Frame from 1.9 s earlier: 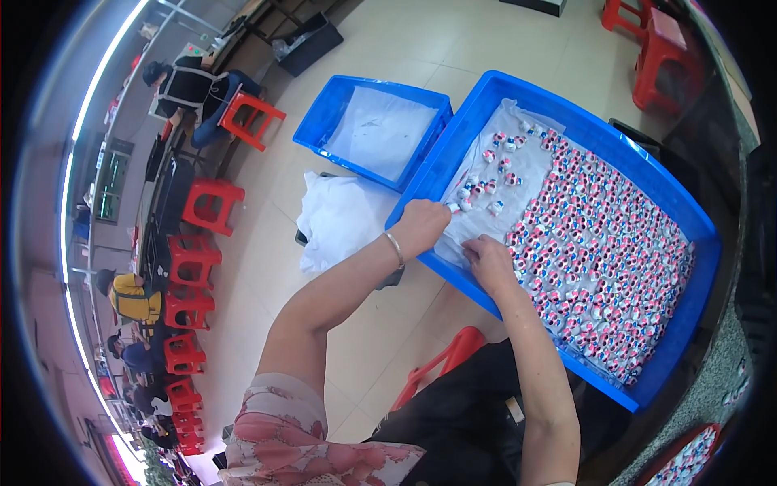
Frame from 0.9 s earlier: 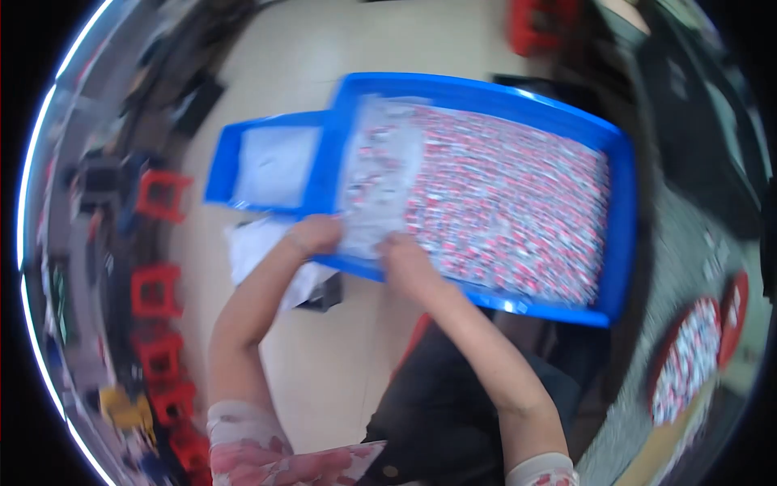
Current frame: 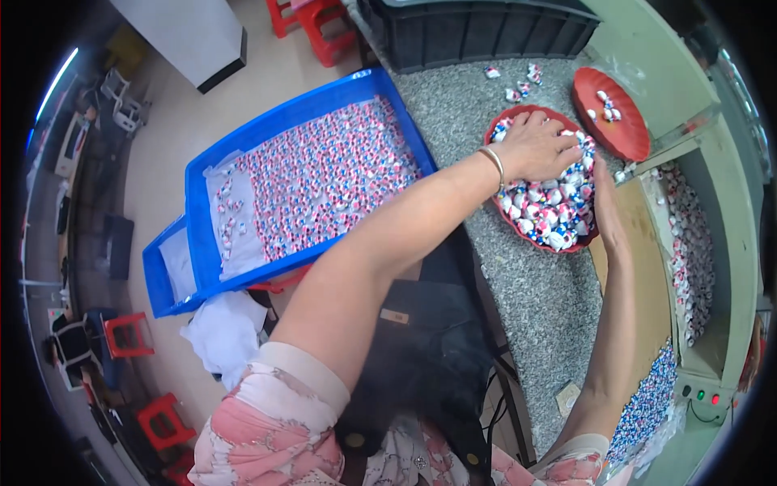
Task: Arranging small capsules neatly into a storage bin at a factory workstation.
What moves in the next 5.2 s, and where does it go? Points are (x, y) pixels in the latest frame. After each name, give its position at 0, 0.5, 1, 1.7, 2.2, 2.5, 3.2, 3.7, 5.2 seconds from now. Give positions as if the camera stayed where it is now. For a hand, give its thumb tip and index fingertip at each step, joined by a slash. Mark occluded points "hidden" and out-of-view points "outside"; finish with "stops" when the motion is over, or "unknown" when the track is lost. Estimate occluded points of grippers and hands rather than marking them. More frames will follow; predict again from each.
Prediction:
handful of pink, blue and white capsules: (571, 164) (585, 141) (603, 133) (617, 102) (240, 192) (221, 236) (206, 232) stops
handful of pink, blue and white capsules: hidden hidden hidden hidden hidden hidden hidden (562, 169) (623, 144)
left hand: (574, 152)/(570, 139) (585, 143)/(581, 145) (607, 131)/(603, 126) (624, 103)/(619, 95) (253, 173)/(257, 169) (219, 197)/(220, 195) (224, 227)/(225, 222) (234, 235)/(235, 230) (614, 173)/(609, 159)
right hand: (601, 159)/(592, 151) (576, 140)/(573, 134) (606, 143)/(595, 140) (648, 106)/(637, 109) (262, 166)/(260, 171) (231, 220)/(236, 223) (535, 178)/(546, 141) (550, 173)/(553, 153) (627, 136)/(614, 127)

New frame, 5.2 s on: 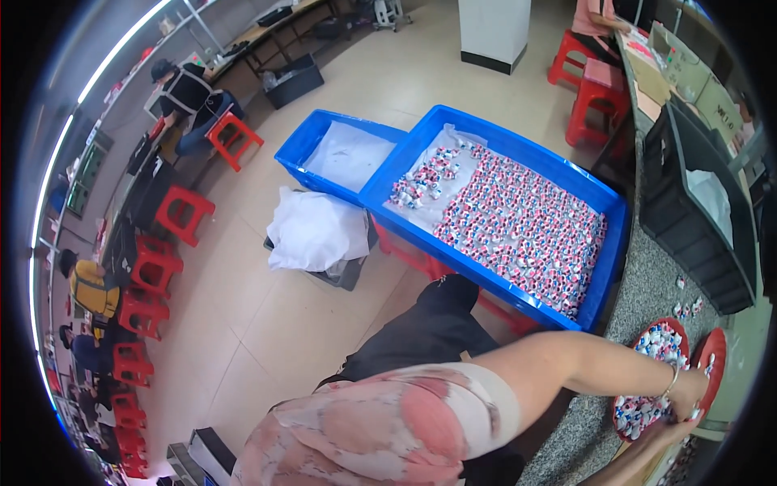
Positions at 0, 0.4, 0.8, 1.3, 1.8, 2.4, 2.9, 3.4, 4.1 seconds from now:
handful of pink, blue and white capsules: (694, 407) (547, 221) (412, 196) (433, 206) (478, 233) (480, 230) (481, 225) (481, 224) (416, 187)
small pink, blue and white capsule: hidden hidden hidden (436, 161) (470, 165) (470, 166) (457, 168) (473, 172) hidden
left hand: (674, 420)/(681, 409) (540, 234)/(552, 217) (410, 188)/(413, 181) (437, 165)/(440, 154) (466, 170)/(471, 162) (470, 171)/(473, 162) (456, 179)/(454, 171) (473, 172)/(474, 172) (448, 168)/(449, 164)
right hand: (700, 404)/(699, 391) (560, 220)/(549, 213) (428, 183)/(414, 186) (441, 194)/(431, 196) (486, 230)/(476, 232) (484, 230)/(472, 231) (483, 229)/(472, 231) (484, 231)/(471, 233) (418, 201)/(426, 208)

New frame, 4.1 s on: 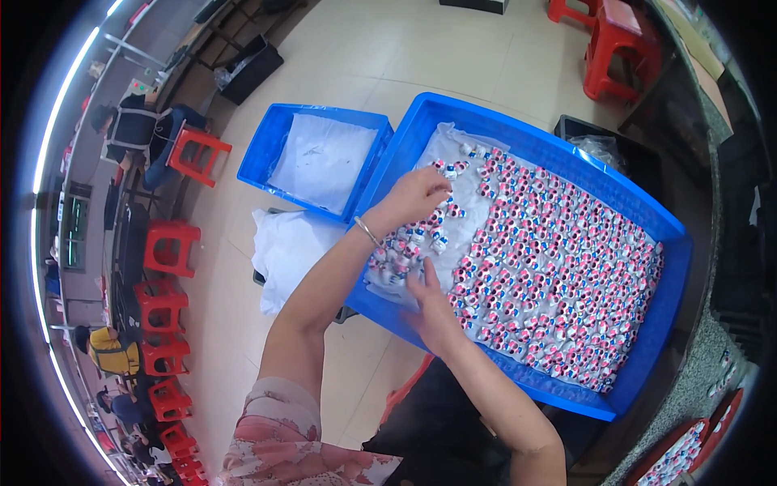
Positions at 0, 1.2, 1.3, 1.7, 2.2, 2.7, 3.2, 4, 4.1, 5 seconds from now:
left hand: (449, 198)/(448, 188) (430, 226)/(441, 220) (438, 221)/(452, 214) (473, 221)/(478, 204) (429, 237)/(437, 234) (462, 237)/(464, 222) (437, 247)/(447, 238) (460, 248)/(458, 236) (460, 246)/(454, 239) (441, 255)/(450, 250)
right hand: (410, 275)/(424, 262) (508, 244)/(504, 216) (514, 247)/(513, 221) (498, 244)/(485, 220) (509, 269)/(505, 244) (488, 257)/(477, 233) (508, 274)/(503, 251) (505, 282)/(500, 259) (506, 280)/(502, 258) (493, 285)/(481, 264)

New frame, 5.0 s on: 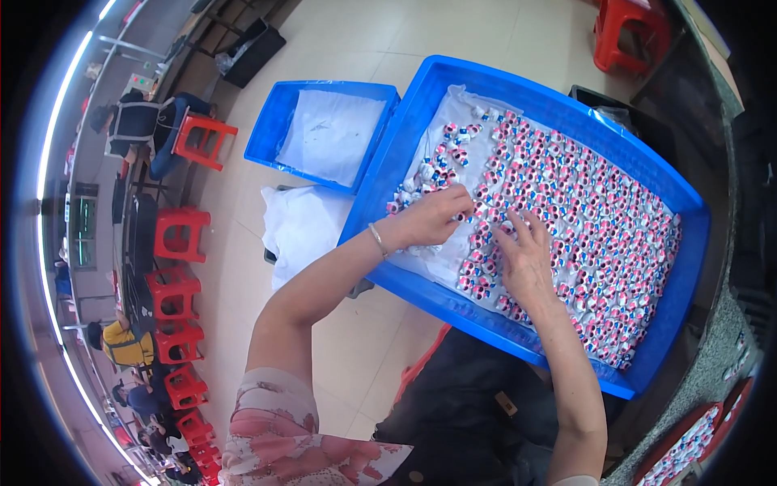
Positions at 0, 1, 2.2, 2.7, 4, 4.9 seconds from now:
small pink, blue and white capsule: (463, 216) (474, 234) hidden hidden hidden hidden
small pink, blue and white capsule: hidden hidden hidden hidden (440, 197) (451, 265)
left hand: (456, 222)/(466, 215) (450, 241)/(464, 241) (455, 249)/(457, 240) (436, 212)/(444, 204) (422, 214)/(432, 209) (438, 275)/(435, 265)
right hand: (510, 253)/(498, 230) (509, 259)/(493, 236) (481, 273)/(462, 258) (493, 267)/(473, 244) (473, 278)/(457, 269) (471, 279)/(458, 270)

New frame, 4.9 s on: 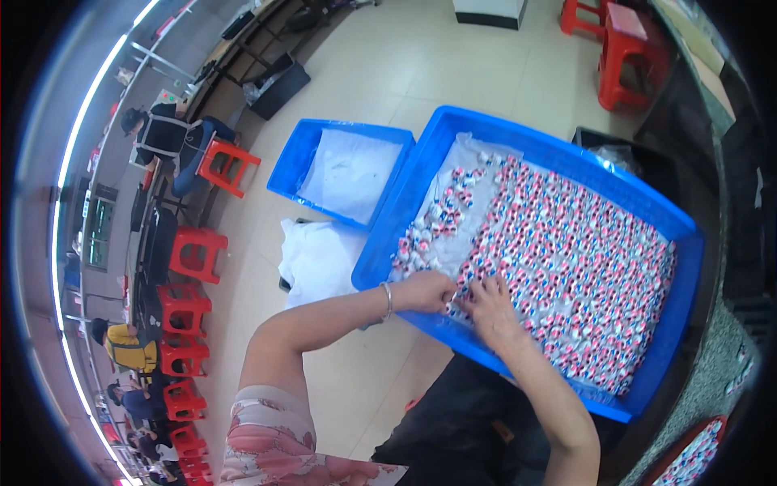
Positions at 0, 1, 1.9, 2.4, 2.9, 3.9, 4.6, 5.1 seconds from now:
small pink, blue and white capsule: hidden (463, 145) (496, 161) (492, 159) hidden hidden hidden hidden
left hand: (441, 305)/(439, 297) (464, 163)/(464, 159) (488, 162)/(499, 157) (475, 178)/(478, 175) (484, 176)/(495, 168) (462, 165)/(468, 156) (471, 188)/(473, 176) (478, 194)/(482, 182)
right hand: (471, 309)/(460, 301) (486, 312)/(471, 288) (508, 193)/(498, 170) (502, 184)/(497, 170) (508, 197)/(496, 180) (506, 206)/(494, 194) (527, 239)/(511, 216) (520, 238)/(509, 218)

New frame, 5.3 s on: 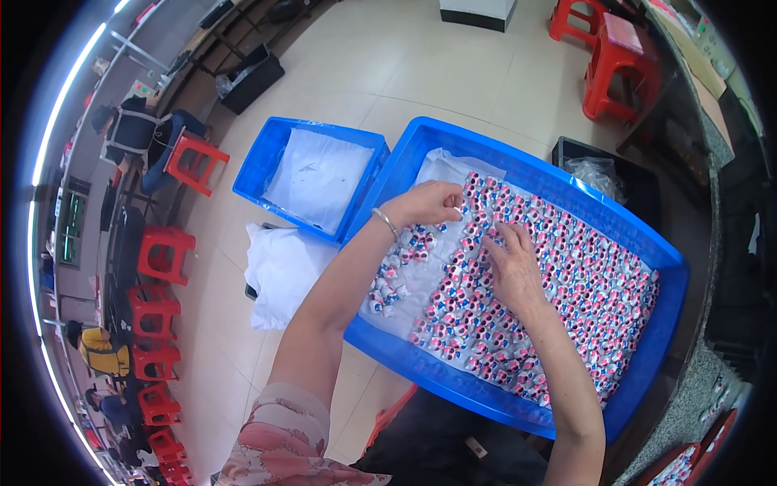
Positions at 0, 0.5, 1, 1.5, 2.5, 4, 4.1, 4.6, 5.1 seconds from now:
small pink, blue and white capsule: hidden hidden hidden hidden hidden hidden hidden (438, 210) (429, 269)
left hand: (456, 215)/(458, 203) (455, 210)/(455, 209) (439, 221)/(447, 216) (447, 235)/(454, 225) (435, 248)/(451, 245) (447, 247)/(437, 246) (447, 246)/(437, 246) (429, 231)/(439, 225) (427, 281)/(433, 268)
right hand: (499, 261)/(488, 240) (471, 239)/(462, 220) (474, 245)/(465, 223) (482, 257)/(468, 235) (498, 281)/(485, 254) (461, 289)/(449, 265) (459, 287)/(448, 263) (459, 286)/(457, 265) (467, 302)/(464, 277)

